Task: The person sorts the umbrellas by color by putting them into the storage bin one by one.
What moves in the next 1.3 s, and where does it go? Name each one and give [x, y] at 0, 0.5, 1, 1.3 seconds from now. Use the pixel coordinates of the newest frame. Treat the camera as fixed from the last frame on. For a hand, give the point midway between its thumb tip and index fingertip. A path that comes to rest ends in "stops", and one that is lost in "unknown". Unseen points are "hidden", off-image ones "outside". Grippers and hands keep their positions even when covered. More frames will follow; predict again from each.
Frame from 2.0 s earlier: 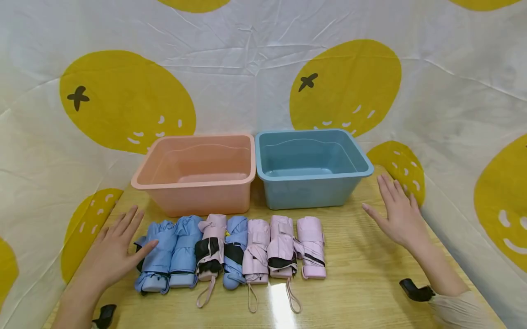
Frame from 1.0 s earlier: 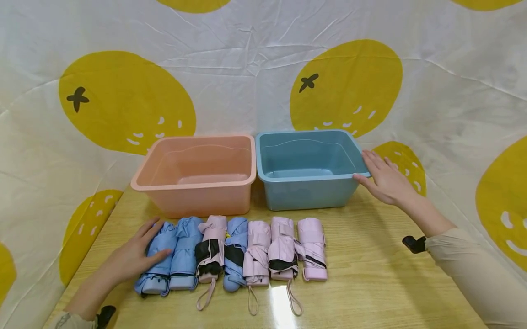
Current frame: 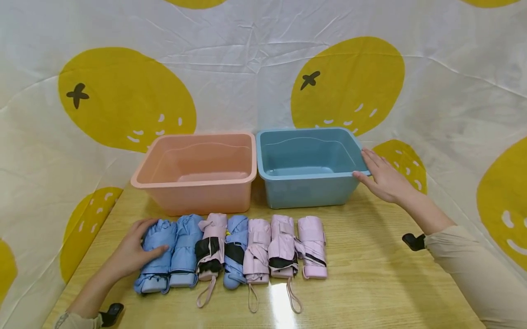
blue folded umbrella: [157, 255] [150, 246] [141, 214] [168, 178]
left hand: [160, 235] [146, 224] [132, 192] [156, 157]

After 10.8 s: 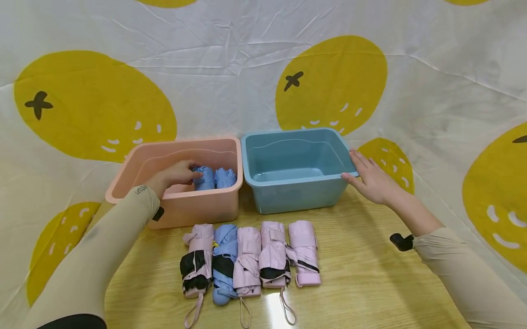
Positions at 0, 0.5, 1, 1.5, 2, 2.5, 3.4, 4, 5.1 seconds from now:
pink and black folded umbrella: [198, 260] [198, 260] [198, 260] [198, 260] [198, 260] [198, 260] [197, 260] [193, 259] [231, 185]
left hand: [201, 171] [201, 174] [197, 166] [177, 179] [182, 222] [196, 239] [203, 241] [195, 239] [221, 164]

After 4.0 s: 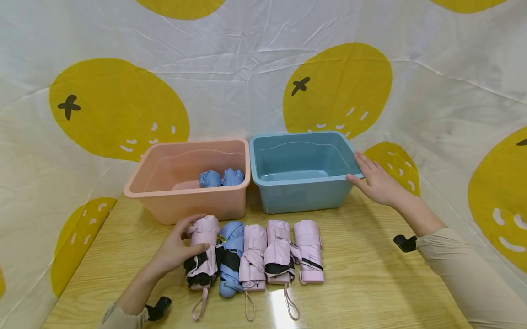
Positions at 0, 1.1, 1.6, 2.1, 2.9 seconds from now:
pink and black folded umbrella: [202, 251] [238, 182] [270, 146] [284, 157] [287, 169]
left hand: [204, 233] [230, 162] [265, 126] [286, 144] [289, 166]

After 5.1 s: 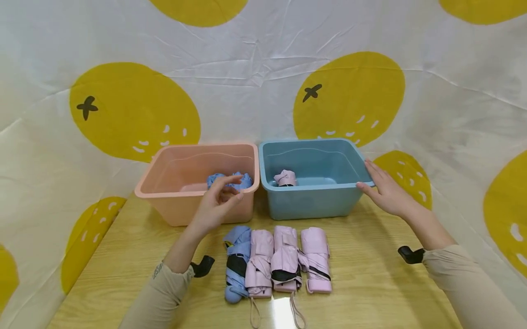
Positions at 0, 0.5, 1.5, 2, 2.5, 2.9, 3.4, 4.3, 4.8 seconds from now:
blue and black folded umbrella: [236, 264] [236, 264] [238, 263] [230, 258] [221, 244] [211, 220] [192, 170] [197, 167] [199, 177]
left hand: [241, 187] [236, 225] [245, 238] [234, 233] [221, 221] [203, 195] [178, 145] [195, 149] [197, 169]

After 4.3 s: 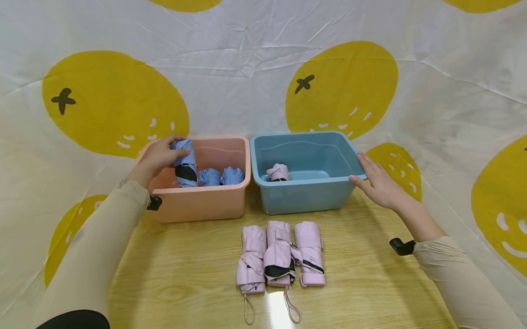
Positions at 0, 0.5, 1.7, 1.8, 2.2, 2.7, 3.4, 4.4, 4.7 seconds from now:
blue and black folded umbrella: [185, 164] [189, 174] [191, 180] stops
left hand: [183, 144] [186, 165] [190, 177] [190, 176] [184, 159] [174, 153] [204, 194] [254, 239] [259, 237]

